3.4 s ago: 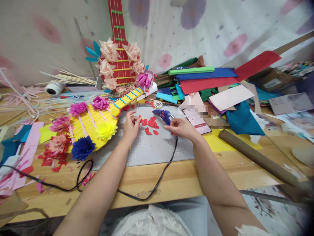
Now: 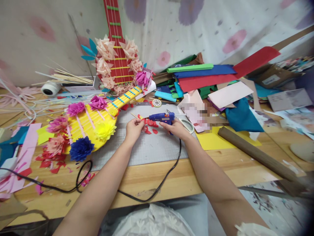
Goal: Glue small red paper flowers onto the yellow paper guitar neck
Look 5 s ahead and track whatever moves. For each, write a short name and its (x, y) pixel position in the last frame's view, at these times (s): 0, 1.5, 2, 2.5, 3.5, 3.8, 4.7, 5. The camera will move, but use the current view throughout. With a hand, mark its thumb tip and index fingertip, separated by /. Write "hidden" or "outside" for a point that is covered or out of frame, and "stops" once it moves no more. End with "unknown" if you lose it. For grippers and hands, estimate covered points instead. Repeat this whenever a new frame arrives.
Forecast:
small red paper petal: (144, 120) (110, 107) (125, 117) (120, 118) (116, 116) (117, 117) hidden hidden
left hand: (147, 120)/(142, 122) (110, 110)/(107, 111) (114, 118)/(111, 106) (115, 115)/(119, 104) (114, 114)/(117, 103) (112, 119)/(117, 102) (107, 112)/(117, 99) (127, 104)/(136, 94)
right hand: (159, 123)/(162, 126) (112, 116)/(115, 115) (123, 117)/(126, 117) (120, 120)/(124, 115) (116, 117)/(116, 116) (121, 116)/(121, 113) (133, 119)/(136, 115) (149, 126)/(151, 125)

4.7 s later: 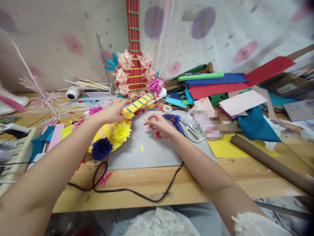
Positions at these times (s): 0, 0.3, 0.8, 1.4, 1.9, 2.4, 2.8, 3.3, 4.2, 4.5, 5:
small red paper petal: hidden hidden (159, 137) (160, 128) (160, 126) (157, 125) (157, 125) (154, 125) (155, 126) (155, 126) (157, 120)
left hand: (125, 115)/(133, 104) (144, 109)/(153, 100) (159, 134)/(159, 131) (161, 130)/(158, 126) (164, 129)/(161, 127) (160, 127)/(157, 127) (158, 126)/(156, 128) (153, 125)/(153, 128) (153, 125)/(153, 128) (154, 126)/(154, 128) (156, 119)/(155, 121)
right hand: (147, 123)/(150, 119) (162, 130)/(163, 129) (169, 137)/(168, 137) (163, 128)/(163, 129) (162, 126)/(164, 125) (176, 131)/(177, 132) (168, 122)/(173, 123) (169, 130)/(170, 129) (169, 130)/(169, 127) (169, 129)/(168, 127) (172, 124)/(173, 123)

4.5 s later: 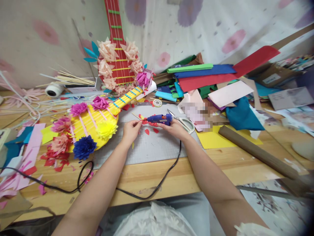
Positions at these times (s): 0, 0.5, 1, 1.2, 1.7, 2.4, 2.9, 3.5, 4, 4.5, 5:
blue hot glue gun: (161, 119) (165, 115) (165, 115) (165, 116) (165, 116) (164, 116) (164, 116) (164, 115) (165, 115) (169, 113) (167, 115)
small red paper petal: (144, 122) (142, 115) (104, 112) (106, 113) (108, 113) (109, 115) hidden hidden hidden hidden hidden
small red paper petal: (147, 132) (147, 132) (147, 132) (147, 132) (147, 132) (147, 132) (147, 132) (147, 132) (147, 132) (147, 131) (146, 121)
left hand: (142, 121)/(143, 124) (141, 114)/(141, 116) (105, 111)/(103, 114) (109, 113)/(106, 117) (110, 115)/(107, 116) (112, 115)/(106, 117) (113, 115)/(110, 116) (112, 111)/(112, 113) (108, 103)/(106, 105) (148, 133)/(143, 130) (148, 123)/(145, 122)
right hand: (157, 124)/(157, 122) (161, 118)/(162, 117) (160, 118)/(164, 123) stops

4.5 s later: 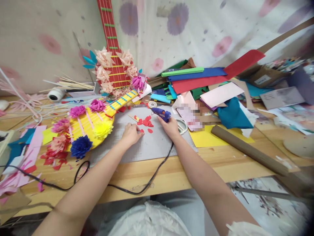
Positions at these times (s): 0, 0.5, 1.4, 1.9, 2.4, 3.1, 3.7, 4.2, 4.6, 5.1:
blue hot glue gun: (162, 113) (159, 115) (157, 120) stops
small red paper petal: (142, 131) (141, 122) (140, 122) (140, 121) (140, 121) (140, 121) (97, 103) (103, 109) (105, 110) hidden
left hand: (143, 133)/(139, 131) (142, 124)/(140, 123) (139, 122)/(138, 124) (140, 123)/(139, 124) (141, 123)/(140, 125) (142, 121)/(140, 123) (98, 107)/(97, 107) (106, 113)/(103, 114) (108, 114)/(106, 114) (111, 109)/(108, 114)
right hand: (158, 117)/(160, 120) (156, 119)/(157, 122) (153, 124)/(153, 121) stops

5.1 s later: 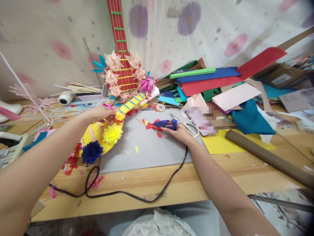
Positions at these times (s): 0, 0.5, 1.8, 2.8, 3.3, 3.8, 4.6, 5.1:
blue hot glue gun: (167, 124) (167, 123) (172, 119) (168, 124) (168, 124) (169, 124) (171, 117) (170, 118)
left hand: (121, 113)/(117, 118) (116, 103)/(115, 115) (148, 124)/(149, 124) (149, 124)/(147, 125) (149, 125)/(147, 125) (150, 125)/(148, 125) (151, 127)/(150, 126) (152, 130)/(149, 119)
right hand: (163, 128)/(162, 126) (164, 128)/(163, 125) (168, 123)/(168, 123) (164, 129)/(165, 127) (164, 129)/(165, 128) (165, 128)/(165, 128) (165, 119)/(168, 120) (171, 132)/(176, 132)

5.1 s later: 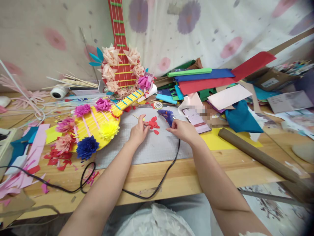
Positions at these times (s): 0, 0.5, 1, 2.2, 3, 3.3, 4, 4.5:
small red paper petal: (146, 124) (148, 124) (148, 123) (129, 110) (117, 112) (116, 112) hidden hidden
left hand: (149, 127)/(146, 115) (148, 128)/(148, 115) (145, 124)/(146, 111) (122, 112)/(121, 114) (113, 113)/(119, 113) (109, 111)/(117, 111) (118, 102)/(123, 107) (120, 102)/(124, 106)
right hand: (167, 128)/(172, 129) (153, 126)/(149, 123) (153, 123)/(151, 120) (131, 110)/(135, 106) (119, 112)/(122, 108) (120, 113)/(123, 108) (141, 122)/(139, 115) (152, 130)/(149, 124)

